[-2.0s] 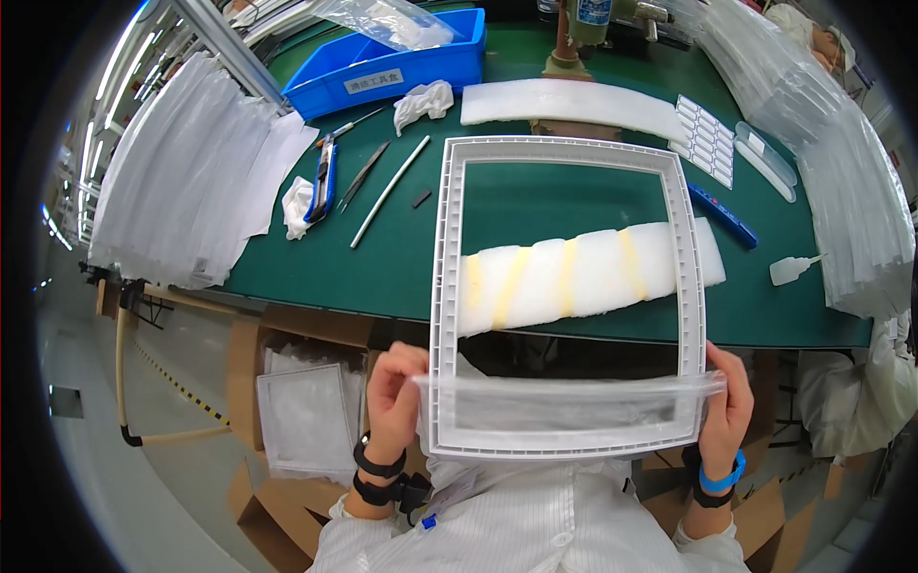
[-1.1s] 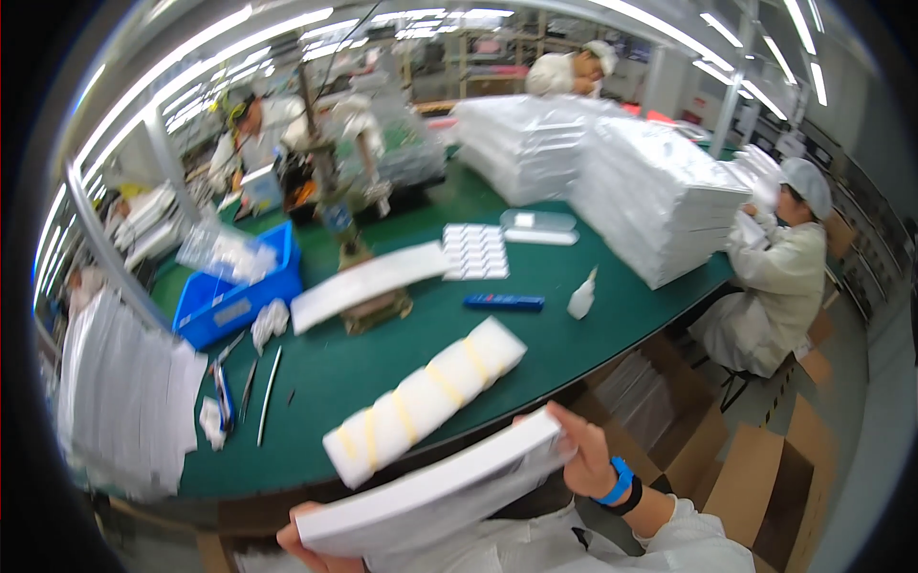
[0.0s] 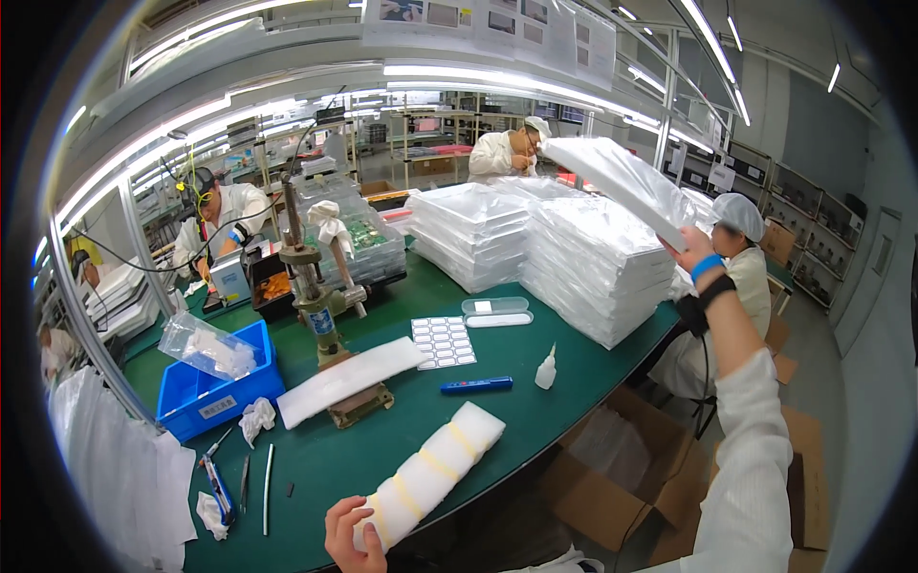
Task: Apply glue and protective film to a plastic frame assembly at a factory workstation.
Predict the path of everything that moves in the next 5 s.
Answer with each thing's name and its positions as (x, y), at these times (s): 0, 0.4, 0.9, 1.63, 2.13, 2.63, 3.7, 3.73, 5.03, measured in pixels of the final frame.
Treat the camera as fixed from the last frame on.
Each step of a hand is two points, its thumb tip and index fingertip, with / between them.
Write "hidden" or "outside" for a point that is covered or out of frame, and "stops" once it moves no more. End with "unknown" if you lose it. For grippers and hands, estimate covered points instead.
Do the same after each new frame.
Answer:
white plastic frame in clear sleeve: (620, 183) (600, 210) (605, 212) (581, 219) stops
white plastic frame: outside outside outside outside outside outside outside outside (361, 562)
clear plastic bag: outside outside outside outside outside outside outside outside (404, 518)
left hand: (368, 522)/(368, 509) (370, 532)/(371, 526) (361, 537)/(368, 530) (373, 536)/(368, 525) (383, 565)/(375, 553) outside outside outside outside/(413, 562)
right hand: (674, 225)/(668, 220) (636, 222)/(647, 229) (620, 226)/(643, 228) (602, 236)/(616, 224) (514, 390)/(463, 371) (452, 466)/(391, 429) outside/(295, 536) outside/(307, 529) outside

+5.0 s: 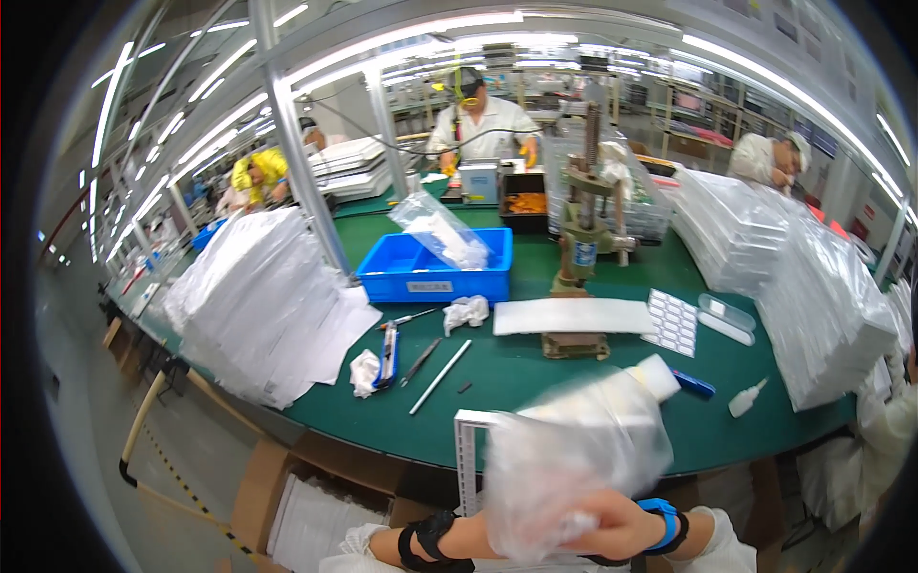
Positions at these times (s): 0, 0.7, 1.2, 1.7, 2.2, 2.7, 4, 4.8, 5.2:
white plastic frame: (531, 480) (538, 473) (565, 469) (558, 481) (589, 421) (581, 391) stops
clear plastic bag: (571, 458) (346, 494) (317, 531) (333, 522) (314, 497) stops
long thin white strip: (440, 377) (440, 377) (440, 377) (440, 377) (440, 377) (440, 377) (482, 348) (479, 358) (468, 358)
blue pen-shaped tool: (693, 384) (693, 384) (693, 384) (693, 384) (693, 384) (693, 384) (689, 345) (587, 370) (584, 385)
left hand: (524, 541)/(539, 499) (342, 521)/(329, 511) (309, 547)/(302, 557) (303, 537)/(293, 536) (519, 471)/(478, 406) (501, 486)/(484, 415) (505, 349)/(520, 333) (534, 377)/(569, 361) (545, 379)/(555, 367)
right hand: (568, 535)/(550, 519) (673, 441)/(679, 417) (681, 459)/(684, 448) (642, 461)/(644, 450) (652, 338)/(658, 354) (666, 343)/(666, 345) (697, 361)/(704, 344) (603, 378)/(590, 363) (593, 386)/(589, 376)

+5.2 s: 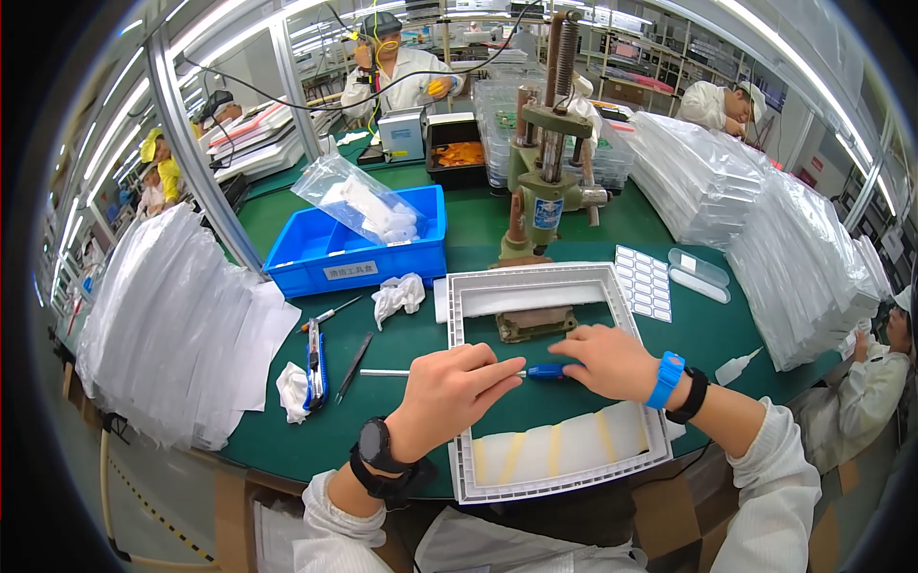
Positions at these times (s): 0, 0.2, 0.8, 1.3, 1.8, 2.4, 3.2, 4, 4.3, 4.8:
long thin white strip: (409, 372) (405, 375) (397, 385) (397, 388) (399, 388) (401, 389) (402, 391) (403, 373) (409, 383) (397, 375)
left hand: (510, 381)/(522, 366) (512, 379)/(520, 365) (506, 373)/(511, 360) (505, 378)/(507, 367) (499, 375)/(505, 366) (503, 378)/(506, 371) (505, 368)/(499, 359) (498, 366)/(505, 353) (506, 375)/(506, 362) (492, 358)/(499, 340)
right hand: (565, 373)/(557, 359) (534, 370)/(522, 371) (521, 362)/(511, 369) (514, 375)/(514, 375) (516, 375)/(517, 374) (518, 370)/(517, 371) (516, 362)/(512, 361) (506, 359)/(506, 365) (509, 360)/(505, 367) (510, 347)/(499, 353)

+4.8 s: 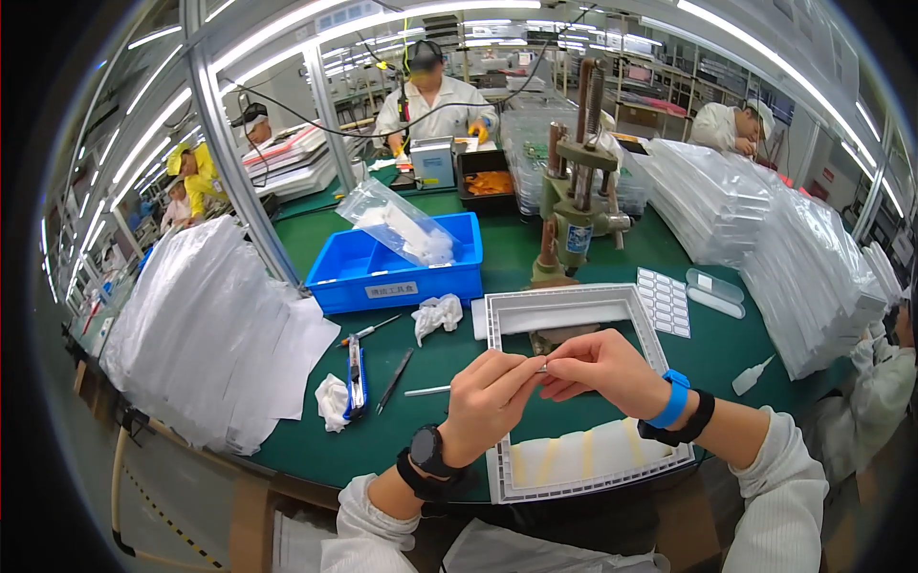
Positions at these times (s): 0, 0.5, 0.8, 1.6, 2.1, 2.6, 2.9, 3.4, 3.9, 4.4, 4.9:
long thin white strip: (448, 388) (454, 399) (454, 395) (440, 390) (433, 392) (614, 486) (643, 499) (496, 401) (403, 350) (371, 345) (451, 393)
left hand: (535, 373)/(543, 357) (543, 388)/(549, 374) (543, 385)/(546, 372) (518, 364)/(516, 357) (511, 359)/(509, 354) (644, 404)/(654, 411) (679, 420)/(687, 422) (605, 398)/(608, 382) (546, 268)/(541, 252) (479, 306)/(477, 296) (557, 370)/(554, 366)
right hand: (553, 363)/(541, 369) (552, 383)/(551, 387) (556, 373)/(552, 379) (568, 293)/(571, 291) (585, 303)/(574, 294) (656, 209)/(599, 187) (742, 236)/(731, 191) (619, 374)/(607, 372) (433, 499)/(415, 458) (365, 511)/(376, 518) (422, 537)/(401, 503)

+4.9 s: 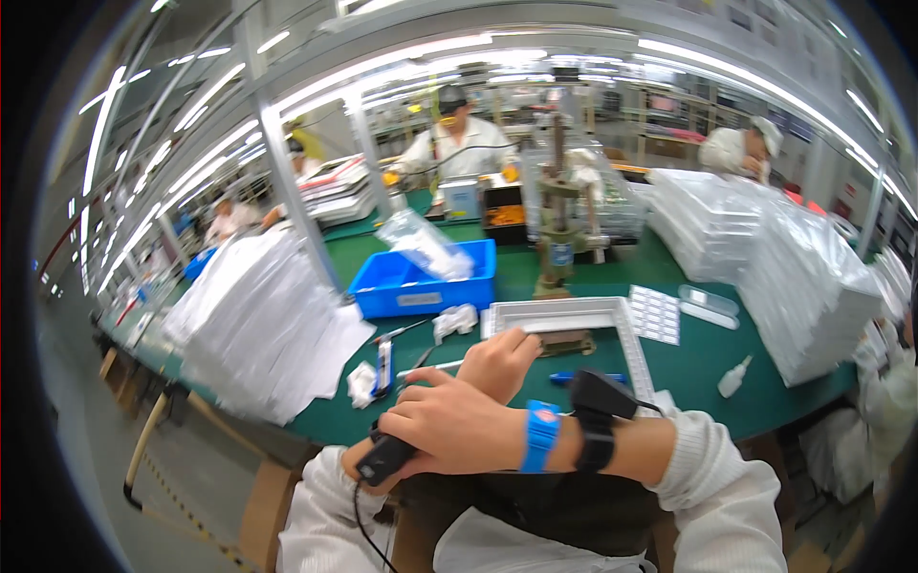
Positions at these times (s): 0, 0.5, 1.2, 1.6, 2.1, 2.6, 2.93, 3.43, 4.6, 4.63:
long thin white strip: (450, 365) (461, 350) (450, 366) (468, 368) (448, 357) (426, 359) (444, 363) stops
left hand: (534, 352)/(531, 349) (531, 355)/(538, 342) (511, 368)/(521, 353) (531, 373)/(537, 360) (516, 360)/(518, 339) (484, 323)/(481, 316) (500, 340)/(501, 330) stops
right hand: (410, 468)/(398, 434) (544, 354)/(539, 358) (522, 364)/(518, 368) (539, 365)/(533, 370) (521, 348)/(520, 353) (507, 361)/(501, 358) (506, 375)/(501, 373) (519, 380)/(499, 377) (498, 372)/(497, 386) (499, 374)/(499, 387)

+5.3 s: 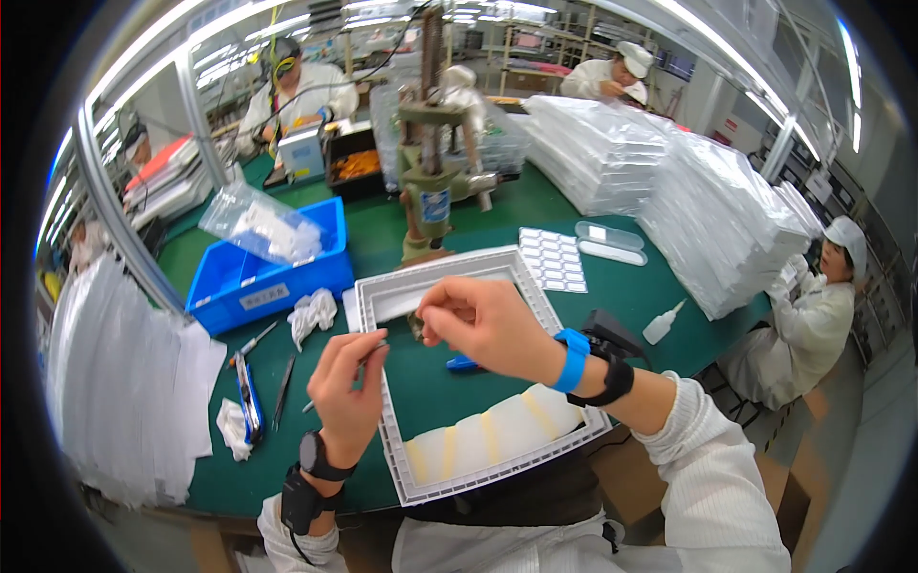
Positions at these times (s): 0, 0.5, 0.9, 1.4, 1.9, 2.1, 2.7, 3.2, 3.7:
long thin white strip: (311, 404) (315, 342) (353, 333) (310, 372) (338, 370) (340, 372) (342, 373) (341, 367) (338, 374)
left hand: (382, 350)/(382, 336) (425, 250)/(424, 238) (447, 264)/(444, 256) (431, 322)/(438, 300) (419, 344)/(422, 323) (417, 357)/(422, 326) (423, 355)/(430, 330) (423, 351)/(428, 328) (417, 359)/(425, 335)
right hand: (426, 325)/(421, 316) (418, 392)/(426, 377) (334, 497)/(284, 474) (353, 412)/(344, 382) (433, 333)/(427, 331) (438, 335)/(428, 335) (446, 335)/(435, 334) (439, 334)/(428, 335) (434, 338)/(426, 344)

